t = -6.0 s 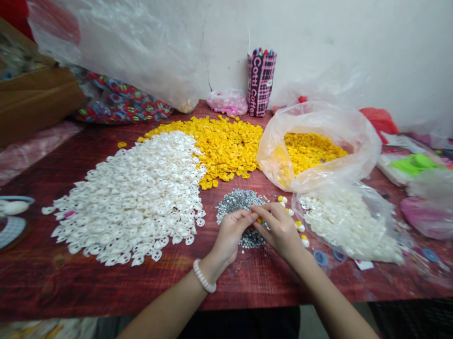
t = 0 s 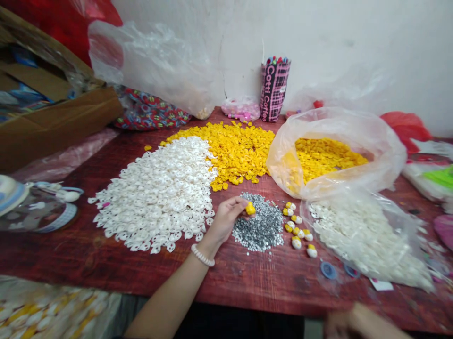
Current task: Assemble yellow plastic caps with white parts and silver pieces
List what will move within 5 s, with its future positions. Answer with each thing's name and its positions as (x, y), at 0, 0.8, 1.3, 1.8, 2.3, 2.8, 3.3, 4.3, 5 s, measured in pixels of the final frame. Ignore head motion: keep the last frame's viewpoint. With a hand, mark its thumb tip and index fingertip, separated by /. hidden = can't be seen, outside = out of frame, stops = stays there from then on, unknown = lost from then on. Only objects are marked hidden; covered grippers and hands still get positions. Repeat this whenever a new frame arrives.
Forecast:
yellow plastic cap half: (250, 208) (259, 196) (255, 202) (256, 201) (254, 207) (255, 210) (246, 199) (245, 195) (236, 193)
yellow plastic cap half: (251, 206) (260, 194) (256, 199) (256, 199) (255, 205) hidden hidden hidden hidden
white plastic part: hidden hidden (221, 198) (251, 200) (249, 206) (253, 212) (243, 202) (244, 198) (236, 197)
white plastic part: hidden hidden hidden hidden hidden hidden hidden (303, 205) (227, 214)
left hand: (249, 203)/(250, 206) (211, 207)/(210, 209) (221, 200)/(223, 198) (251, 204)/(255, 199) (250, 209)/(254, 207) (253, 212)/(256, 200) (242, 198)/(246, 200) (241, 194)/(244, 193) (234, 195)/(235, 191)

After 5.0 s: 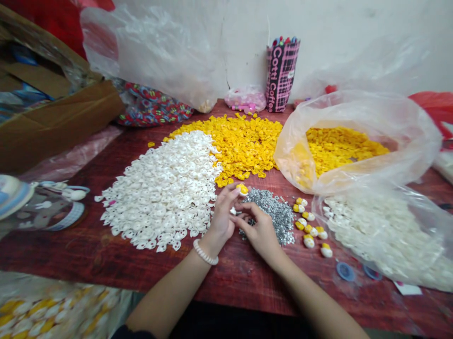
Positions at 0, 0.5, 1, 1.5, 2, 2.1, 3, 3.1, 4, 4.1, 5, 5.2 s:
yellow plastic cap half: (243, 189) (253, 197) (260, 199) (258, 201) (258, 199) (259, 199) hidden hidden hidden hidden hidden hidden
white plastic part: (242, 193) (255, 202) (262, 203) (261, 205) (261, 202) (263, 201) hidden hidden hidden hidden hidden hidden
white plastic part: (233, 211) (249, 205) (266, 199) (264, 200) (262, 201) (264, 200) hidden hidden hidden hidden hidden hidden
yellow plastic cap half: hidden hidden hidden hidden hidden hidden hidden (236, 181) (254, 209) (252, 209) (262, 211) (262, 212)
left hand: (241, 191)/(242, 187) (252, 200)/(250, 193) (261, 205)/(257, 194) (261, 207)/(257, 198) (258, 198)/(257, 199) (254, 194)/(255, 197) (237, 183)/(236, 181) (240, 184)/(238, 181) (256, 206)/(256, 218) (253, 203)/(258, 215) (262, 206)/(269, 218) (261, 206)/(267, 218)
right hand: (234, 218)/(236, 211) (238, 217)/(239, 207) (269, 197)/(272, 193) (269, 200)/(265, 204) (260, 207)/(260, 199) (262, 206)/(263, 198) (267, 205)/(266, 202) (260, 208)/(259, 205) (266, 204)/(263, 203) (263, 205)/(260, 205) (269, 206)/(262, 204) (269, 208)/(260, 204)

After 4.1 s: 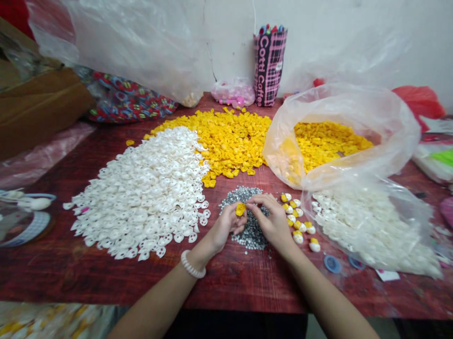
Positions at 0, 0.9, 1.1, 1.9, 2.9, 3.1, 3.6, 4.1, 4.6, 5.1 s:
yellow plastic cap half: (240, 209) (250, 211) (250, 212) (244, 206) (229, 193) (229, 193) (237, 197) (245, 203) (246, 205) (256, 229)
yellow plastic cap half: hidden hidden hidden hidden (221, 227) (220, 225) (240, 196) (246, 200) (246, 202) (257, 226)
left hand: (240, 203)/(246, 216) (250, 207)/(257, 219) (248, 206)/(255, 218) (240, 203)/(250, 207) (224, 192)/(232, 192) (224, 192)/(232, 191) (238, 201)/(243, 193) (244, 203)/(249, 198) (245, 205)/(249, 200) (253, 226)/(259, 218)
right hand: (251, 205)/(247, 205) (256, 206)/(249, 204) (257, 208)/(247, 205) (308, 166)/(305, 164) (229, 233)/(223, 225) (228, 234)/(221, 226) (245, 202)/(239, 191) (253, 206)/(244, 195) (252, 209)/(245, 200) (255, 236)/(252, 220)

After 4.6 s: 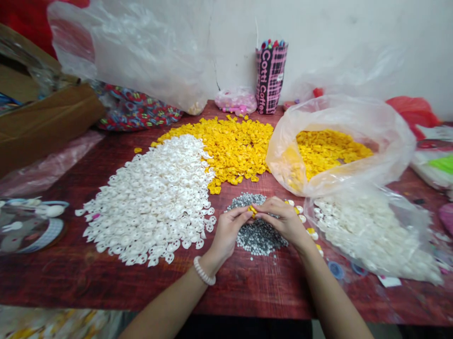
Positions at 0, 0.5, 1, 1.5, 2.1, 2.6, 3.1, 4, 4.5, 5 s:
yellow plastic cap half: (253, 212) (263, 236) (278, 265) (276, 268) (281, 290) (269, 282) (276, 282) (284, 278) (269, 269) (275, 256)
yellow plastic cap half: (253, 209) (264, 233) (275, 260) (276, 265) (282, 289) (270, 281) (277, 280) (284, 272) (269, 263) (276, 254)
white plastic part: hidden hidden hidden hidden hidden hidden hidden (231, 240) (259, 265) (271, 258)
left hand: (251, 212)/(255, 207) (261, 233)/(266, 225) (277, 265)/(280, 255) (272, 267)/(272, 259) (281, 285)/(279, 267) (268, 284)/(265, 261) (276, 289)/(275, 275) (230, 248)/(233, 245) (264, 275)/(258, 256) (276, 266)/(272, 254)
right hand: (258, 217)/(252, 207) (263, 243)/(260, 228) (280, 271)/(276, 262) (280, 280)/(279, 265) (285, 298)/(279, 289) (266, 293)/(263, 279) (275, 287)/(270, 277) (280, 286)/(281, 264) (266, 279)/(266, 260) (274, 260)/(277, 256)

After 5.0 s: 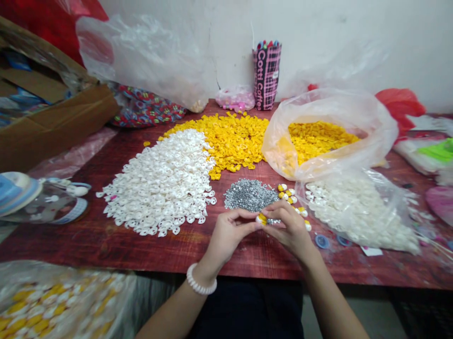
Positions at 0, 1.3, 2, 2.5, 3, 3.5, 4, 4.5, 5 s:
yellow plastic cap half: (263, 219) (246, 181) (241, 178) (247, 185) (251, 188) (252, 190) (286, 182) hidden hidden
white plastic part: (259, 220) (246, 184) (241, 182) (249, 189) (254, 191) (256, 192) (289, 182) hidden hidden
white plastic part: hidden (282, 193) (273, 185) (266, 180) (256, 188) (257, 190) (290, 181) hidden hidden
left hand: (262, 226)/(260, 218) (244, 181)/(248, 183) (238, 178)/(245, 180) (248, 190)/(244, 180) (254, 193)/(250, 186) (258, 193)/(251, 192) (227, 171)/(234, 178) (224, 171)/(232, 177) (243, 180)/(246, 178)
right hand: (262, 223)/(263, 219) (282, 194)/(280, 197) (233, 203)/(230, 194) (264, 185)/(263, 179) (257, 190)/(254, 188) (256, 196)/(255, 193) (287, 183)/(292, 186) (251, 168)/(252, 167) (247, 185)/(246, 178)

